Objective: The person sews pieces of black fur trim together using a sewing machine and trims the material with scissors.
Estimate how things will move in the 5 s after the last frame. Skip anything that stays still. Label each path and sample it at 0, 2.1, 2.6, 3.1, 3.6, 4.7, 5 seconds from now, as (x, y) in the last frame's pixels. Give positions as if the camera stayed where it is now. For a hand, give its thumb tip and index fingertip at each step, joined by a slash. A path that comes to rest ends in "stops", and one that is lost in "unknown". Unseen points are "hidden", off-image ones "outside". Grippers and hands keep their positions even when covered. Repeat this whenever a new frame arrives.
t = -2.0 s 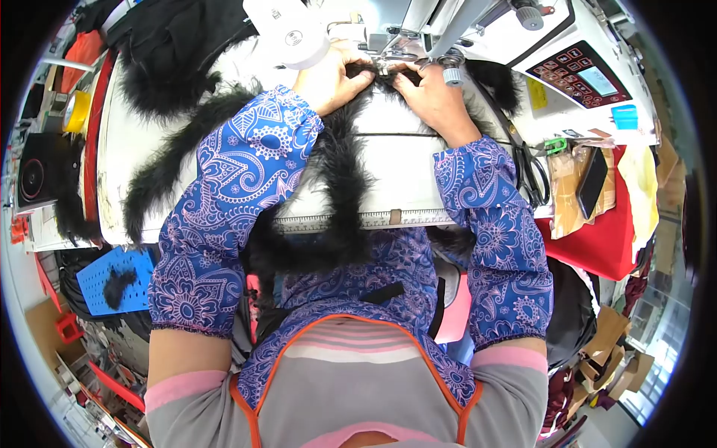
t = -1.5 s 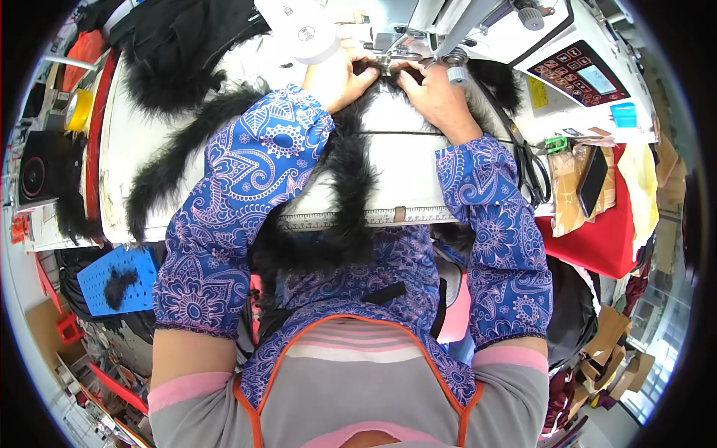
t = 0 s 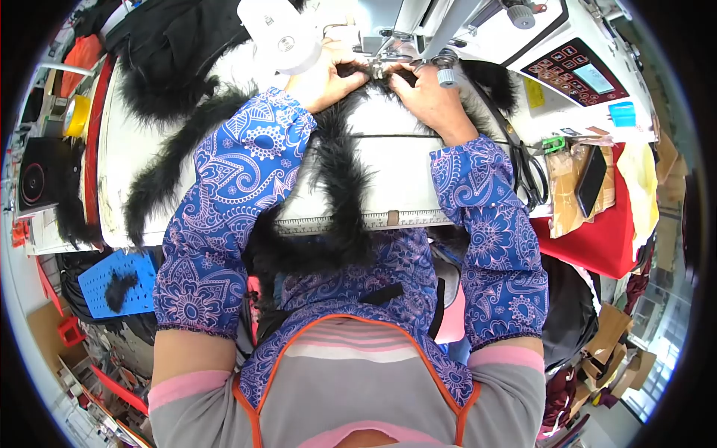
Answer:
black scissors: (524, 168) (524, 168) (524, 168) (523, 168) (455, 197) (525, 147) (526, 150)
long black fur trim: (342, 179) (207, 119) (218, 131) (215, 131) (214, 131) (207, 119) (199, 118)
left hand: (361, 79)/(367, 67) (68, 79)/(59, 75) (332, 145)/(337, 133) (341, 96)/(343, 87) (345, 91)/(355, 84) (325, 129)/(333, 118) (317, 131)/(324, 123)
right hand: (389, 78)/(389, 66) (393, 153)/(390, 141) (425, 139)/(428, 125) (526, 198)/(536, 172) (440, 252)/(470, 228) (521, 154)/(533, 142) (406, 84)/(415, 67)

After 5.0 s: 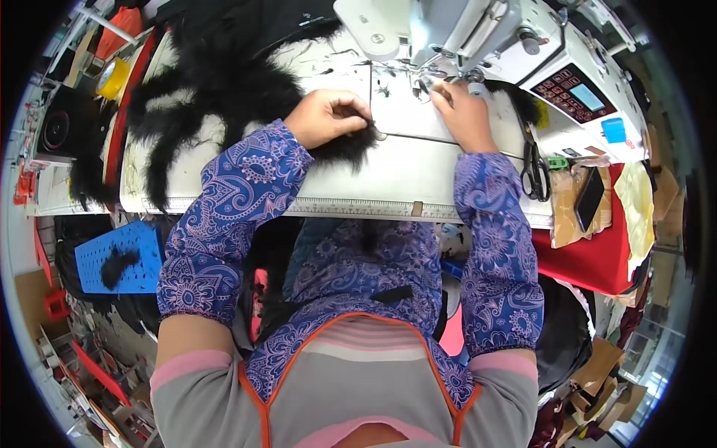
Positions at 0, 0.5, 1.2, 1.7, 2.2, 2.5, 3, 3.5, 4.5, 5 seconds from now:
long black fur trim: (260, 92) (241, 110) (289, 112) (288, 113) (286, 115) (297, 130) (334, 156) (320, 165) (237, 137) (247, 110)
black fur strip: (87, 177) (87, 177) (84, 178) (87, 160) (100, 111) (246, 75) (257, 68) (354, 107) (307, 94) (480, 154)
left hand: (363, 123)/(369, 117) (333, 114)/(338, 105) (100, 191)/(99, 184) unknown
right hand: (437, 98)/(444, 85) (351, 124)/(349, 106) (398, 121)/(389, 117) unknown

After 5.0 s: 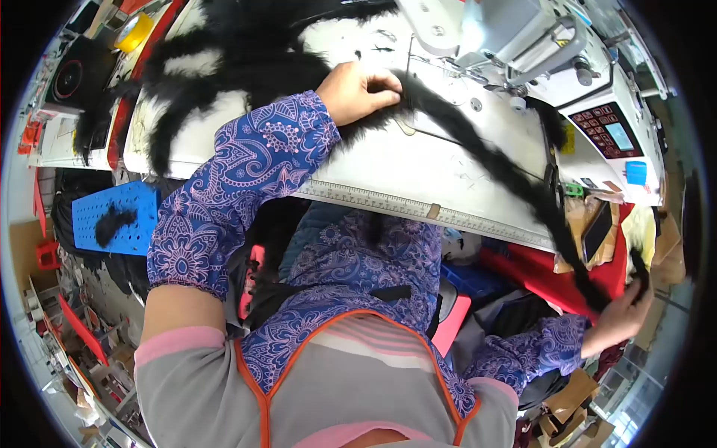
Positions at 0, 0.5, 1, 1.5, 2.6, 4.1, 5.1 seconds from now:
long black fur trim: (274, 81) (296, 70) (302, 74) (301, 71) (312, 66) (319, 51) (313, 47)
black fur strip: (504, 168) (515, 163) (515, 167) (530, 195) (541, 190) (536, 168) (537, 168)
left hand: (392, 98)/(394, 92) (409, 111)/(414, 102) (408, 119)/(413, 113) (414, 129)/(423, 120) (424, 110)/(431, 101) (443, 86)/(443, 75) (441, 83)/(439, 72)
right hand: (639, 279)/(646, 273) (435, 157)/(440, 139) (436, 139)/(443, 127) (474, 150)/(481, 147) (449, 119)/(453, 111) (457, 94)/(461, 86) (457, 92)/(463, 88)

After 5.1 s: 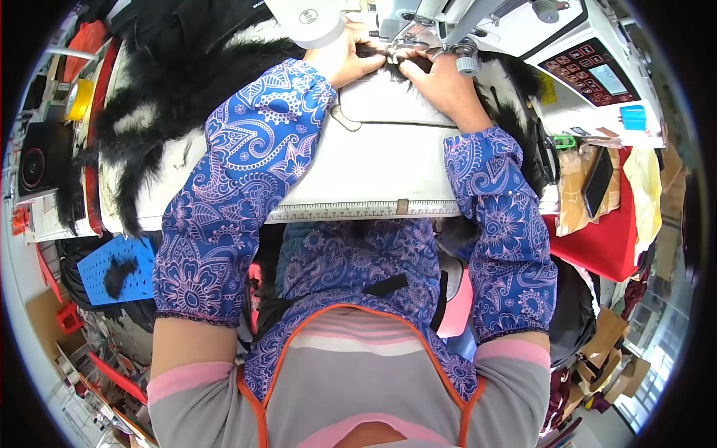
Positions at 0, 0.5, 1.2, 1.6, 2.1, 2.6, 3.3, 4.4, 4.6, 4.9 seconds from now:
black scissors: (546, 148) (546, 148) (546, 148) (546, 148) (546, 148) (546, 148) (540, 139) (465, 212) (509, 193) (536, 149)
long black fur trim: (230, 67) (223, 64) (215, 73) (290, 108) (269, 134) (261, 82) (275, 84) (268, 100) (267, 108) (216, 110)
black fur strip: (515, 129) (514, 129) (514, 131) (398, 118) (379, 149) (393, 142) (402, 117) (407, 143) hidden hidden
left hand: (381, 59)/(375, 47) (372, 62)/(367, 54) (376, 56)/(370, 44) (315, 48)/(319, 38) (162, 36)/(157, 1) (343, 143)/(353, 117) (406, 112)/(407, 115) (418, 134)/(413, 127) (408, 147)/(407, 134) (325, 147)/(323, 125)
right hand: (402, 64)/(410, 57) (401, 65)/(407, 55) (402, 62)/(416, 56) (404, 134)/(409, 139) (442, 189)/(440, 182) (456, 163)/(448, 158) (539, 159)/(548, 144) (452, 262)/(471, 240) (493, 231)/(518, 226) (538, 167)/(552, 152)

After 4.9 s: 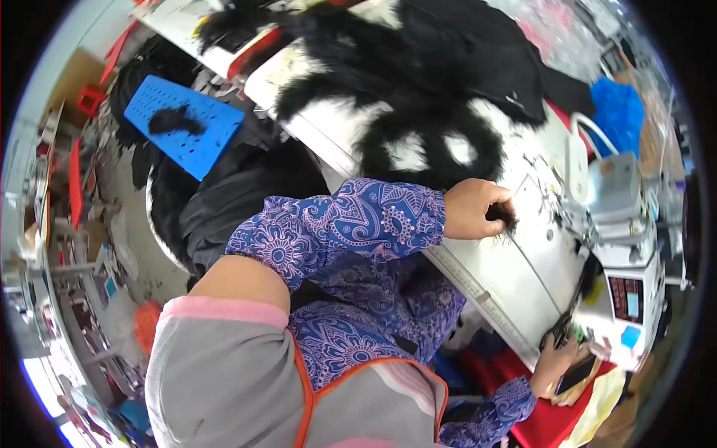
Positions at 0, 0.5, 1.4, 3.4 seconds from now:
long black fur trim: (465, 140) (430, 118) (409, 125) hidden
left hand: (501, 228)/(508, 217) (468, 197)/(477, 189) outside unknown
right hand: (557, 333)/(571, 330) (452, 196)/(462, 173) (415, 150)/(432, 118) unknown

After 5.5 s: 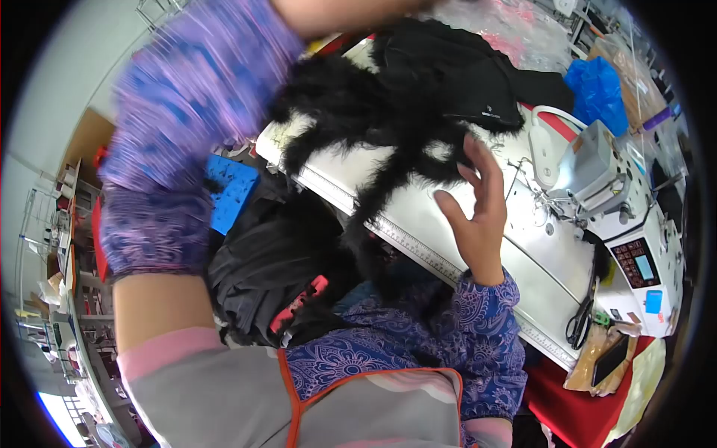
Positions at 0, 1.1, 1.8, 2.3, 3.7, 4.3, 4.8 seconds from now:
long black fur trim: hidden (492, 276) (458, 294) (439, 342) (253, 83) (370, 100) hidden
short black fur piece: (599, 258) (599, 258) (599, 258) (599, 258) (599, 258) (591, 238) (547, 277)

